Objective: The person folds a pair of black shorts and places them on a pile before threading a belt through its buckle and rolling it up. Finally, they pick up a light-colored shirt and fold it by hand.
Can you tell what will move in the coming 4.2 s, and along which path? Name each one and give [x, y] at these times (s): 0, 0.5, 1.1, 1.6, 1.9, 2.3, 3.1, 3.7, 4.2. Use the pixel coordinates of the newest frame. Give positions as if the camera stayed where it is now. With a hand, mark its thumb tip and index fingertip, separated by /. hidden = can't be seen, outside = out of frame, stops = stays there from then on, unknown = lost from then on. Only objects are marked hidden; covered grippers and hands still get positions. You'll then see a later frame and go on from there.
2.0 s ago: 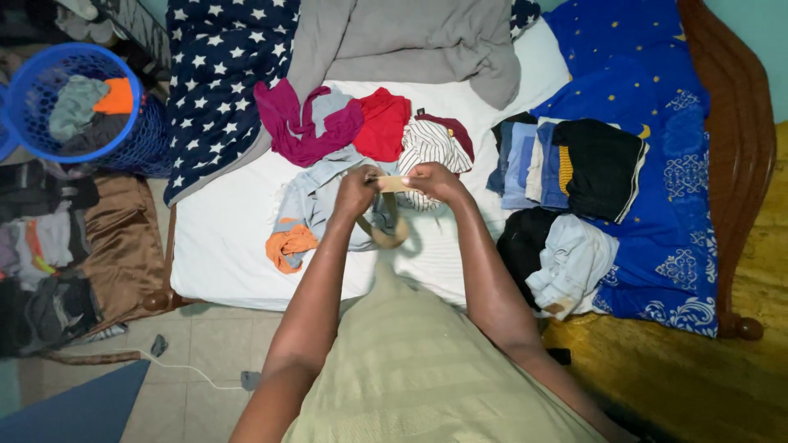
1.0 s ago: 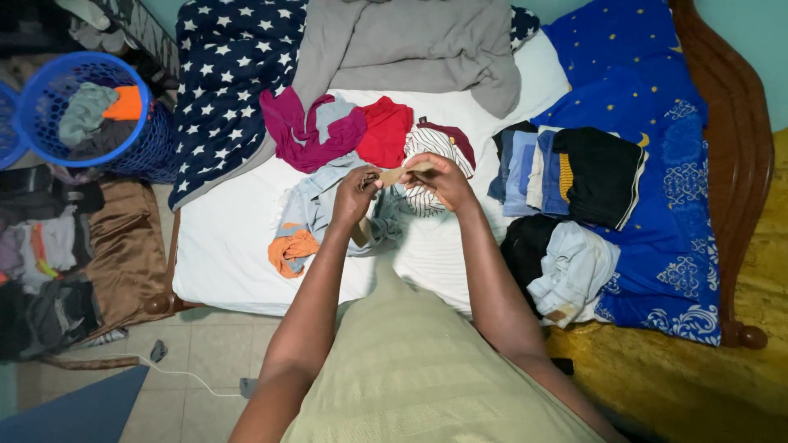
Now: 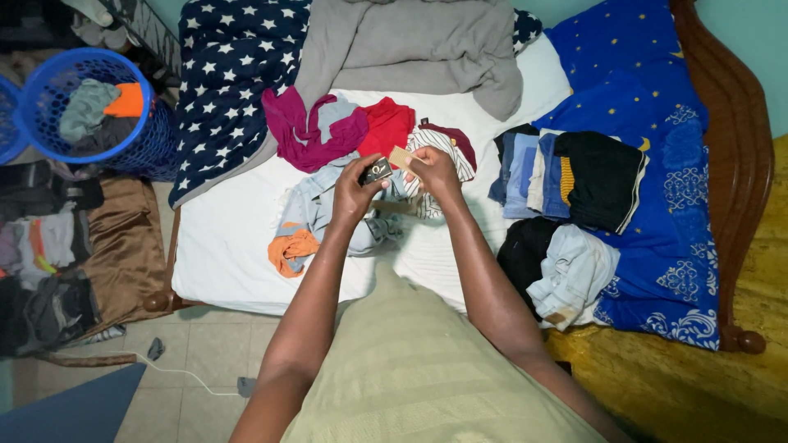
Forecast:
tan belt with metal buckle: [388, 178] [390, 185] [393, 189] [394, 187] [398, 189] [397, 197] [383, 205] [382, 197] [380, 198]
left hand: [389, 185]/[379, 155] [390, 187]/[379, 158] [396, 198]/[386, 155] [393, 190]/[383, 160] [396, 196]/[391, 165] [397, 196]/[393, 175] [378, 176]/[392, 187] [375, 171]/[385, 177] [375, 172]/[381, 177]
right hand: [407, 158]/[408, 160] [402, 163]/[400, 164] [402, 170]/[404, 178] [404, 162]/[403, 172] [405, 170]/[409, 177] [402, 174]/[402, 172] stops

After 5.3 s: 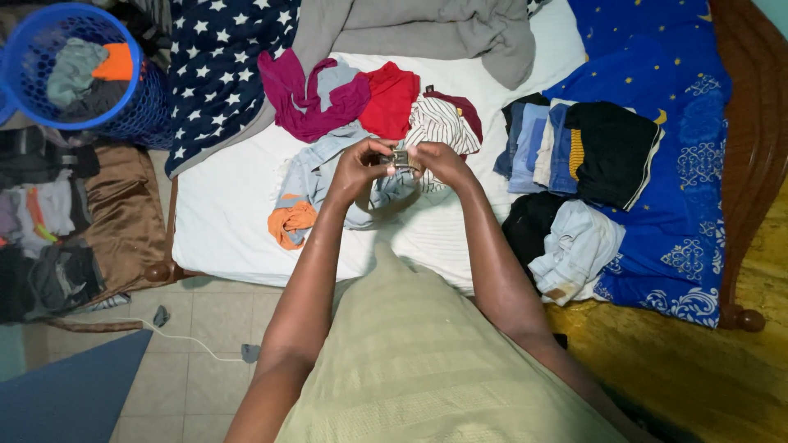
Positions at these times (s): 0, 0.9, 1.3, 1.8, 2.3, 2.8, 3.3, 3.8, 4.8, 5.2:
tan belt with metal buckle: [399, 166] [397, 176] [402, 173] [400, 176] [399, 178] [399, 181] [401, 177] [394, 181] [385, 171] [372, 152]
left hand: [393, 171]/[389, 154] [393, 164]/[398, 158] [392, 163]/[396, 169] [395, 166]/[398, 170] [393, 170]/[399, 166] [394, 169]/[400, 164] [390, 166]/[397, 165] [393, 171]/[396, 175] [377, 158]/[378, 155] [371, 151]/[370, 142]
right hand: [408, 150]/[414, 167] [399, 154]/[401, 124] [413, 144]/[414, 161] [405, 155]/[409, 145] [402, 160]/[404, 141] [398, 160]/[402, 137] [422, 152]/[416, 162] [398, 156]/[393, 141] [394, 150]/[403, 154] [379, 166]/[386, 165]

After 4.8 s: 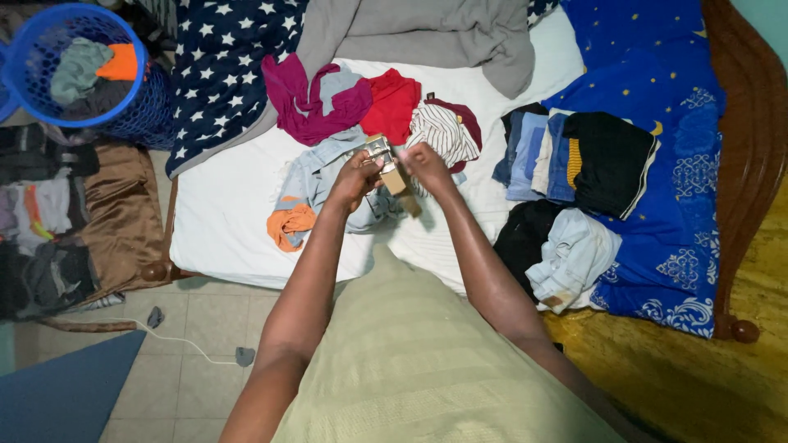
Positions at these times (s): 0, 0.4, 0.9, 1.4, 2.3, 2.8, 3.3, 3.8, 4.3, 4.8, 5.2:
tan belt with metal buckle: [390, 175] [378, 156] [353, 146] [363, 150] [365, 146] [362, 147] [363, 144] [378, 146] [376, 155] [370, 148] [363, 168]
left hand: [383, 161]/[383, 158] [377, 154]/[376, 146] [344, 141]/[340, 129] [357, 147]/[353, 136] [364, 147]/[361, 132] [360, 140]/[363, 134] [370, 149]/[375, 150] [386, 158]/[385, 156] [367, 142]/[370, 150] [361, 139]/[366, 137] [362, 154]/[370, 152]
right hand: [399, 154]/[408, 158] [384, 170]/[391, 168] [405, 183]/[413, 174] [385, 184]/[383, 170] [385, 169]/[389, 166] [382, 173]/[389, 148] [379, 147]/[381, 138] [388, 137]/[390, 151] [372, 173]/[371, 160] [394, 171]/[398, 157] [382, 166]/[374, 122]

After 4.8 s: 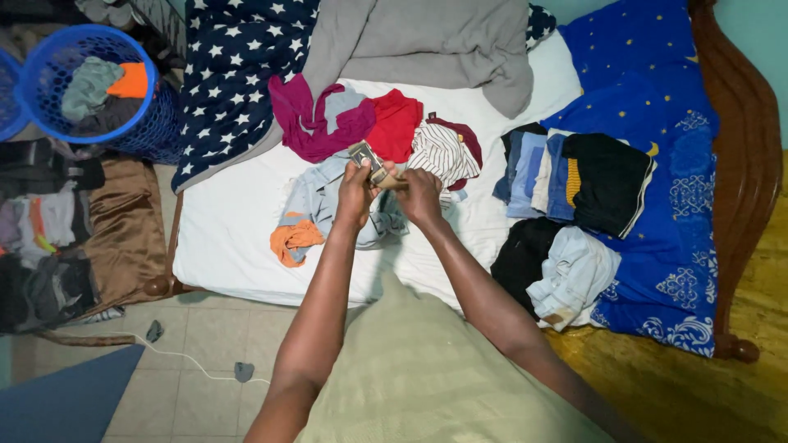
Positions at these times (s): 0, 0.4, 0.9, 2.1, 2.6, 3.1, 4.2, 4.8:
tan belt with metal buckle: [374, 169] [368, 189] [306, 214] [129, 249] [38, 315] outside outside outside
left hand: [366, 161]/[371, 158] [367, 176]/[375, 174] [317, 208]/[309, 201] [141, 266]/[108, 244] [70, 301]/[51, 283] outside outside outside
right hand: [398, 191]/[402, 177] [387, 187]/[379, 145] [313, 209]/[304, 185] [158, 227]/[160, 206] [21, 289]/[26, 273] outside outside outside

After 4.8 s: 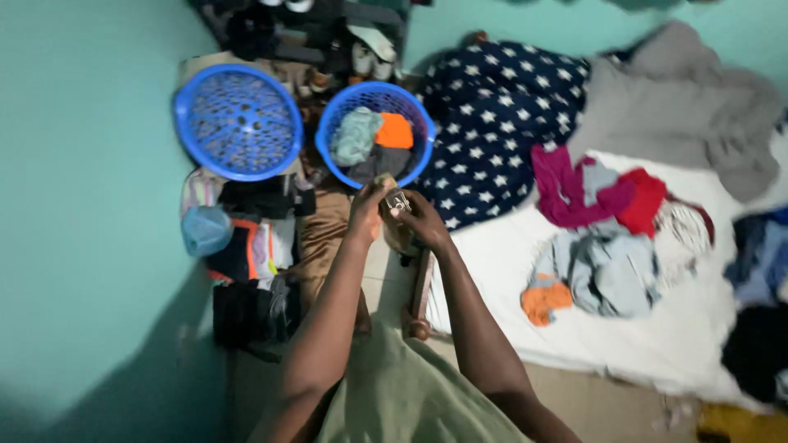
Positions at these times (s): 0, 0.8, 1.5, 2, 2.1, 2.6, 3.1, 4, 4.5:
tan belt with metal buckle: [395, 209] [476, 235] [465, 232] [474, 221] [477, 221] [472, 252] stops
left hand: [385, 185]/[383, 179] [472, 221]/[472, 217] [466, 220]/[463, 220] [470, 231]/[465, 219] [471, 227]/[465, 217] [526, 250]/[520, 237] [618, 285]/[608, 269] [622, 223]/[620, 225] [596, 217]/[599, 226]
right hand: [394, 211]/[396, 193] [486, 229]/[489, 224] [473, 228]/[473, 226] [481, 233]/[487, 226] [489, 231]/[495, 226] [541, 247]/[544, 245] [639, 282]/[635, 279] [679, 241]/[672, 232] [680, 239]/[667, 236]

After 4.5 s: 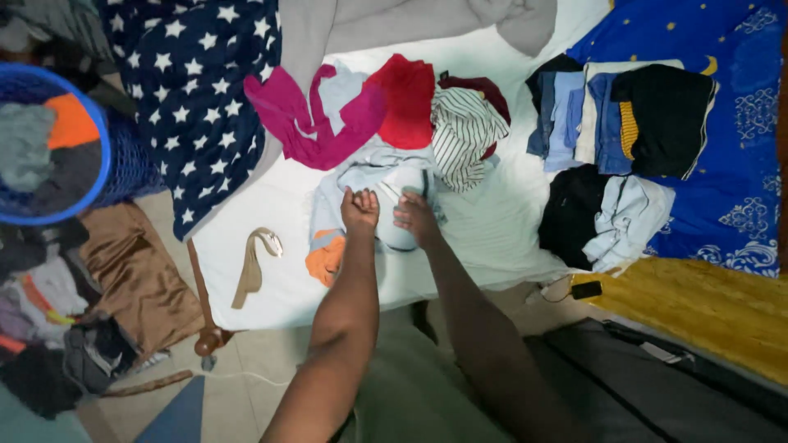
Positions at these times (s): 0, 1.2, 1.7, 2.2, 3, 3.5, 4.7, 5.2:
light blue-gray shirt: [382, 191] [393, 229] [421, 229] [426, 206] [422, 195] [432, 216] [408, 221] [422, 240]
left hand: [345, 193]/[353, 198] [387, 238]/[374, 225] [395, 249]/[376, 236] [436, 219]/[438, 205] [467, 271]/[464, 254] [419, 268]/[428, 253] [382, 247]/[379, 237] [435, 255]/[427, 247]
right hand: [405, 200]/[403, 193] [416, 221]/[425, 210] [456, 244]/[459, 234] [497, 213]/[496, 205] [484, 191]/[475, 178] [494, 197]/[483, 188] [460, 221]/[457, 217] [452, 234]/[454, 231]

